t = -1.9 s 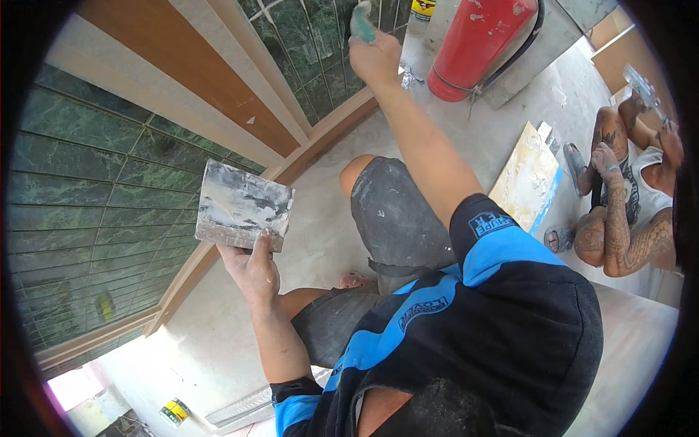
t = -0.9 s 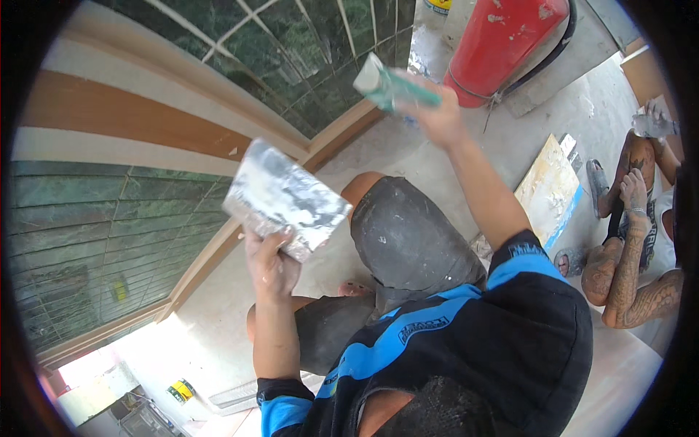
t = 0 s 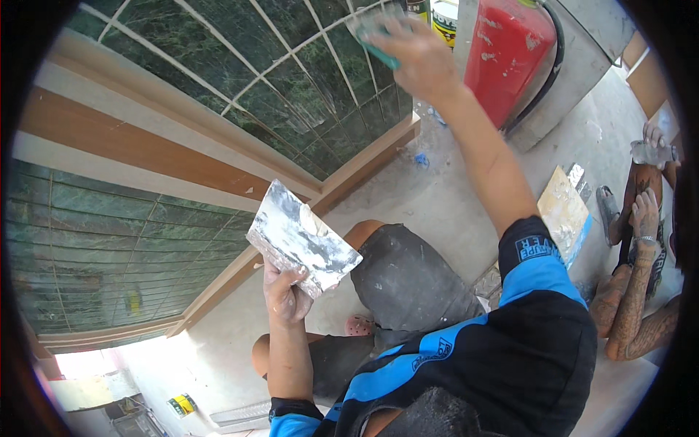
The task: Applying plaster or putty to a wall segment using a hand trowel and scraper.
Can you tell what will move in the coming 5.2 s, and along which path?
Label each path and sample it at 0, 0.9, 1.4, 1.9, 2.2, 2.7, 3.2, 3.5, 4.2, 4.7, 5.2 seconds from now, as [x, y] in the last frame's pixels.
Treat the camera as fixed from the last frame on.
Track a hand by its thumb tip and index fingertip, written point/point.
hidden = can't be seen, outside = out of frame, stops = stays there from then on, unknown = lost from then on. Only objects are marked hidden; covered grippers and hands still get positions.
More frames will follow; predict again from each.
wide metal scraper: [301, 239] [290, 212] [248, 252] [249, 251] [246, 245] [257, 237] [258, 241] [257, 242] [260, 246] [275, 232] [275, 223]
green plastic putty spreader: [377, 38] [387, 132] [371, 136] [354, 73] [356, 103] [334, 65] [362, 41] [316, 61] [349, 112] [370, 129] [361, 53]
left hand: [300, 269]/[286, 225] [295, 244]/[282, 215] [265, 278]/[246, 261] [263, 279]/[242, 261] [262, 275]/[244, 256] [273, 269]/[255, 250] [272, 272]/[254, 252] [272, 274]/[254, 253] [270, 275]/[250, 249] [276, 265]/[260, 225] [274, 255]/[267, 213]
right hand: [399, 54]/[370, 39] [386, 140]/[383, 123] [365, 137]/[368, 123] [364, 72]/[361, 56] [375, 124]/[351, 119] [365, 92]/[341, 85] [389, 66]/[358, 59] [351, 77]/[316, 73] [365, 120]/[342, 110] [389, 138]/[358, 119] [387, 61]/[354, 45]

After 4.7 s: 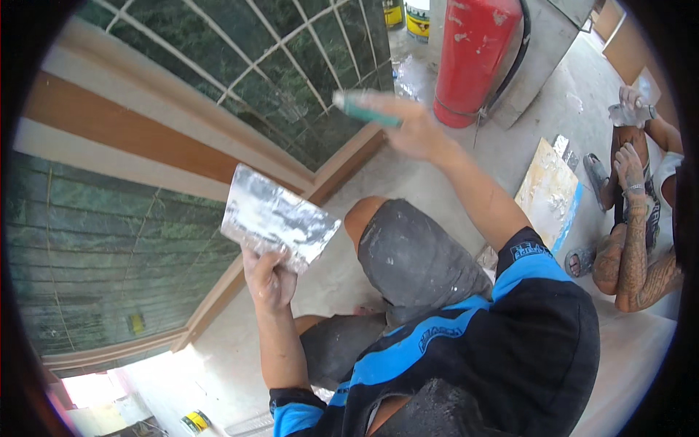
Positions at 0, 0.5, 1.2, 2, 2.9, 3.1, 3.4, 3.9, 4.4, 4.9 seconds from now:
wide metal scraper: [277, 219] [277, 210] [265, 225] [272, 221] [262, 233] [277, 222] [315, 211] [332, 202] [373, 160] [417, 152]
green plastic putty spreader: [364, 108] [347, 41] [292, 24] [359, 89] [406, 151] [525, 205] [565, 229] [541, 231] [549, 186] [480, 146]
left hand: [282, 252]/[262, 214] [279, 242]/[267, 202] [271, 258]/[251, 218] [281, 249]/[264, 225] [272, 258]/[255, 243] [287, 246]/[268, 224] [316, 233]/[303, 209] [333, 230]/[327, 209] [357, 179]/[358, 157] [411, 185]/[396, 127]
right hand: [381, 116]/[352, 98] [372, 47]/[341, 34] [318, 45]/[290, 25] [352, 97]/[346, 91] [419, 165]/[403, 147] [524, 212]/[521, 200] [567, 233]/[566, 231] [540, 232]/[541, 231] [555, 198]/[552, 181] [494, 179]/[479, 164]

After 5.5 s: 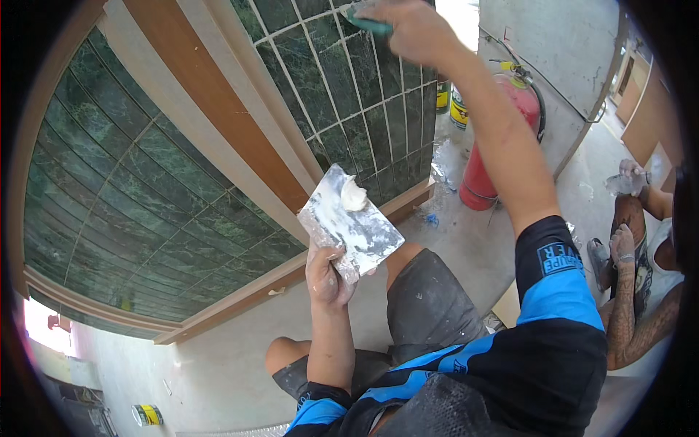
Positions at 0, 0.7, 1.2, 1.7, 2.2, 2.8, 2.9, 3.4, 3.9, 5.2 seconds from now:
wide metal scraper: [347, 223] [331, 219] [348, 218] [353, 217] [361, 216] [353, 218] [352, 218] [331, 223] [265, 277] [284, 270]
green plastic putty spreader: [366, 21] [360, 57] [399, 1] [446, 260] [437, 261] [443, 246] [447, 222] [404, 232] [392, 171] [415, 147]
left hand: [338, 250]/[335, 210] [328, 245]/[318, 208] [344, 243]/[336, 207] [354, 240]/[343, 205] [356, 241]/[347, 206] [352, 240]/[347, 208] [348, 240]/[347, 211] [329, 240]/[319, 221] [253, 292]/[254, 273] [273, 286]/[277, 269]
right hand: [404, 30]/[366, 11] [390, 71]/[353, 55] [415, 11]/outside [443, 256]/[443, 252] [435, 268]/[435, 265] [446, 253]/[445, 247] [454, 234]/[447, 222] [424, 230]/[401, 229] [393, 188]/[395, 168] [417, 146]/[418, 140]

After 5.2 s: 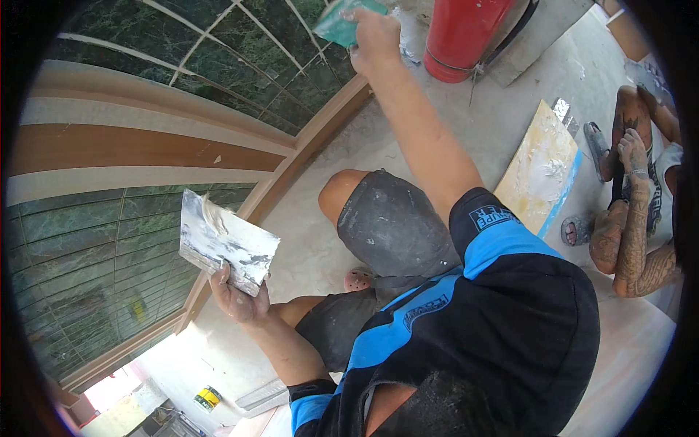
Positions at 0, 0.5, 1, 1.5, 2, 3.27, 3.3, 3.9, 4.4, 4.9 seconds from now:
wide metal scraper: [226, 241] [234, 244] [246, 231] [252, 233] [261, 216] [267, 210] [266, 211] [247, 139] [210, 218] [216, 253]
green plastic putty spreader: [346, 22] [365, 22] [355, 9] [368, 61] [367, 12] outside outside [324, 101] [281, 48] [304, 64]
left hand: [221, 270]/[220, 242] [227, 279]/[225, 247] [238, 258]/[235, 229] [245, 258]/[241, 228] [252, 241]/[249, 211] [260, 246]/[254, 207] [262, 246]/[255, 206] [260, 172]/[247, 140] [220, 243]/[206, 218] [221, 277]/[209, 252]
right hand: [349, 20]/[348, 13] [362, 40]/[368, 22] [372, 16]/[368, 5] [379, 74]/[364, 65] [369, 23]/[371, 8] outside [362, 2]/outside [363, 100]/[316, 95] [299, 70]/[268, 56] [300, 76]/[288, 53]

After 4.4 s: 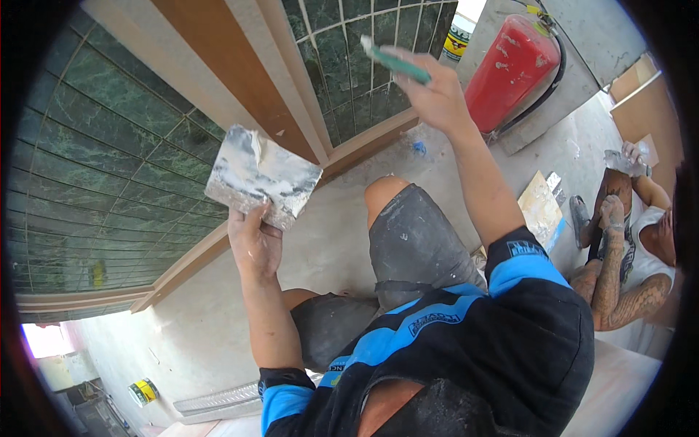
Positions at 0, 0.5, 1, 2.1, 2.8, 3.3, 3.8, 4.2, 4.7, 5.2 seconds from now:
wide metal scraper: [261, 177] [245, 217] [260, 203] [257, 184] [277, 184] [314, 157] [358, 167] [272, 196] [230, 190] [232, 215]
green plastic putty spreader: [393, 61] [389, 82] [363, 55] [392, 138] [449, 142] [444, 130] [412, 127] [381, 84] [387, 72] [393, 51]
left hand: [265, 203]/[254, 177] [243, 243]/[234, 215] [255, 230]/[250, 203] [260, 213]/[248, 174] [270, 216]/[265, 183] [323, 189]/[304, 161] [342, 203]/[354, 167] [287, 231]/[283, 219] [248, 226]/[238, 214] [244, 249]/[228, 228]
right hand: [398, 84]/[381, 62] [382, 90]/[379, 69] [382, 74]/[359, 53] [402, 135]/[397, 124] [457, 138]/[447, 129] [456, 131]/[444, 121] [431, 128]/[414, 111] [403, 104]/[381, 98] [400, 101]/[381, 89] [408, 68]/[387, 50]

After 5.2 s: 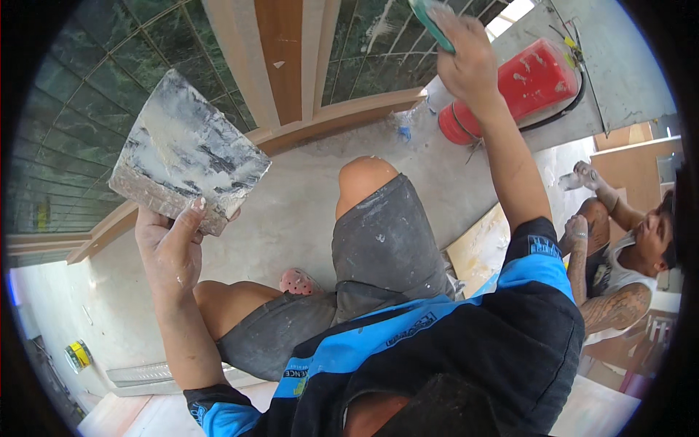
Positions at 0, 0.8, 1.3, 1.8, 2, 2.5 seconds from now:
wide metal scraper: [188, 154] [208, 165] [220, 153] [220, 154] [220, 150] [236, 143]
green plastic putty spreader: [433, 21] [485, 39] hidden hidden hidden hidden
left hand: [194, 204]/[179, 172] [209, 208]/[196, 169] [221, 197]/[212, 156] [221, 198]/[212, 158] [222, 194]/[215, 154] [234, 188]/[228, 151]
right hand: [440, 43]/[427, 17] [476, 45]/[484, 25] outside unknown

